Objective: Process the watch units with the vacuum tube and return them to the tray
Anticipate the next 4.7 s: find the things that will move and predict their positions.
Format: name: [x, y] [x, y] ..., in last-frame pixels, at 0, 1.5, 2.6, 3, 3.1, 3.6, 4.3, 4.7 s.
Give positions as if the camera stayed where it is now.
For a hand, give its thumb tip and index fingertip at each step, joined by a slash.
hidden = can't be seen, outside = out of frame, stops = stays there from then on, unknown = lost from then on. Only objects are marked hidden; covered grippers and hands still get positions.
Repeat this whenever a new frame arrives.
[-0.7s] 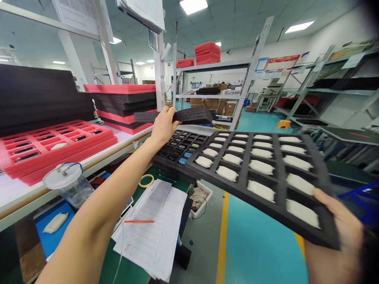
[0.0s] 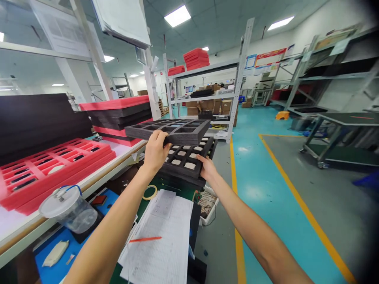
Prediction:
black foam tray of cream watches: [188, 158] [190, 129] [195, 143] [181, 137] [182, 133] [196, 158] [185, 164] [175, 169]
black foam tray of blue watches: [169, 129] [156, 120] [158, 138] [142, 126] [140, 125] [156, 139] [172, 147] [183, 144]
left hand: [165, 143]/[169, 138] [141, 144]/[134, 141] [142, 163]/[142, 162] [127, 150]/[124, 147] [125, 150]/[121, 148] [146, 163]/[146, 162] [171, 173]/[175, 171] [135, 193]/[137, 177]
right hand: [195, 152]/[196, 154] [187, 114]/[184, 119] [201, 125]/[195, 134] [194, 111]/[188, 124] [195, 112]/[188, 125] [201, 152]/[201, 158] [202, 145]/[202, 148] [207, 138]/[205, 142]

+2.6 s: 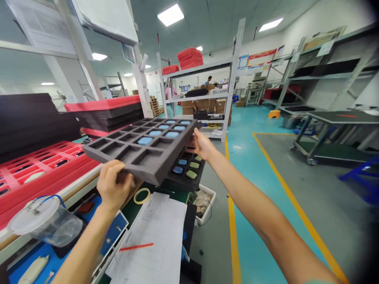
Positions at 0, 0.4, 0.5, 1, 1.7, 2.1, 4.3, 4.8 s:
black foam tray of cream watches: [185, 147] [170, 141] [171, 137] [187, 163] [173, 170] [162, 177] hidden hidden
black foam tray of blue watches: [145, 142] [126, 130] [124, 129] [144, 143] [162, 151] [176, 146] hidden hidden
left hand: [128, 170]/[127, 169] [110, 157]/[105, 154] [108, 157]/[102, 155] [133, 170]/[133, 169] [160, 180]/[164, 177] [118, 205]/[118, 188] unknown
right hand: [193, 127]/[187, 136] [185, 113]/[180, 126] [187, 114]/[180, 127] [193, 155]/[193, 161] [193, 148]/[194, 152] [199, 141]/[197, 144] outside unknown

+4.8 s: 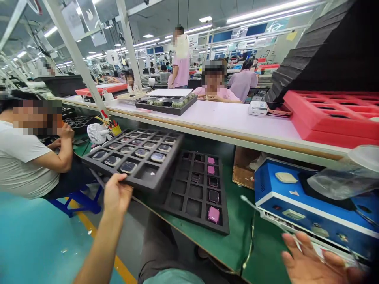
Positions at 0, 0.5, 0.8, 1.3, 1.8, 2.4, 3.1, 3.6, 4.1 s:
black foam tray of dark-screen watches: [135, 154] [189, 184] [193, 182] [194, 180] [194, 180] [204, 169] [196, 180] [197, 185] [198, 188]
black foam tray of dark-screen watches: hidden [125, 150] [125, 150] [125, 150] [125, 150] [125, 150] [125, 150] [123, 152] [129, 137]
thin clear vacuum tube: [264, 245] [273, 235] [278, 234] [287, 243] [276, 237] hidden hidden hidden hidden
left hand: [126, 174]/[126, 167] [190, 215]/[182, 201] [198, 222]/[200, 221] [163, 180]/[165, 181] [188, 168]/[192, 171] [194, 221]/[205, 217] [203, 241]/[203, 231] [115, 176]/[121, 172] [100, 146]/[104, 137]

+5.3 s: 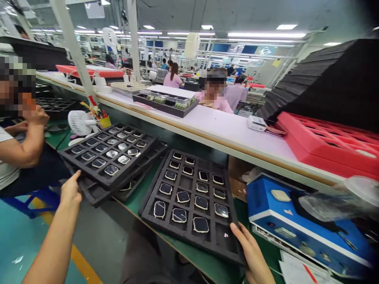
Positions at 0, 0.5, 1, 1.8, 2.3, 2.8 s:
black foam tray of dark-screen watches: [110, 151] [110, 151] [114, 150] [120, 150] [114, 151] [97, 143]
black foam tray partly filled with watches: hidden [100, 188] [109, 185] [124, 181] [102, 183] [68, 165]
right hand: [226, 221]/[225, 216] [226, 223]/[224, 217] [228, 224]/[226, 218] [230, 224]/[234, 214] [123, 195]/[107, 176] [115, 160]/[111, 153]

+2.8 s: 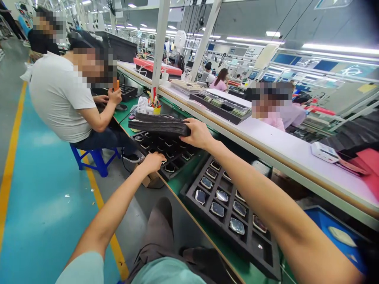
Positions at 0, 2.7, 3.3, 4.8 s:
black foam tray partly filled with watches: [160, 129] [155, 125] [155, 123] hidden
cream smartwatch unit: hidden [160, 147] [289, 254] [261, 240]
left hand: [167, 161]/[167, 156] [167, 146]/[163, 144] [269, 248]/[277, 258] [148, 147]/[148, 141]
right hand: [181, 137]/[178, 131] [184, 128]/[189, 125] [187, 130]/[191, 124] unknown

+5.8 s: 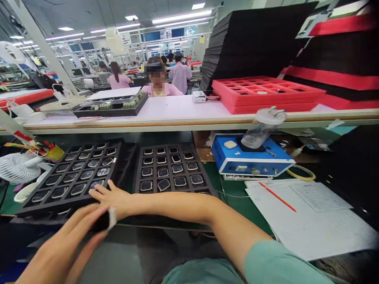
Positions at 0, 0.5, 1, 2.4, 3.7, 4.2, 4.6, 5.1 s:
black foam tray of dark-screen watches: [77, 172] [91, 166] [91, 166] [91, 166] [91, 166] [91, 166] hidden hidden
thin clear vacuum tube: [234, 196] [234, 196] [234, 196] [259, 187] [263, 196] [264, 196] [258, 194] [258, 194]
cream smartwatch unit: [207, 203] [207, 203] [207, 203] [196, 181] [204, 185] [204, 185] [202, 183] [202, 182]
cream smartwatch unit: [151, 162] [186, 143] [189, 144] stops
right hand: [102, 211]/[94, 210] [262, 195]/[261, 197] [272, 188]/[264, 191] [227, 177]/[225, 176] [222, 175]/[218, 174] [221, 175]/[217, 175] [222, 172]/[216, 172] [222, 172]/[216, 171]

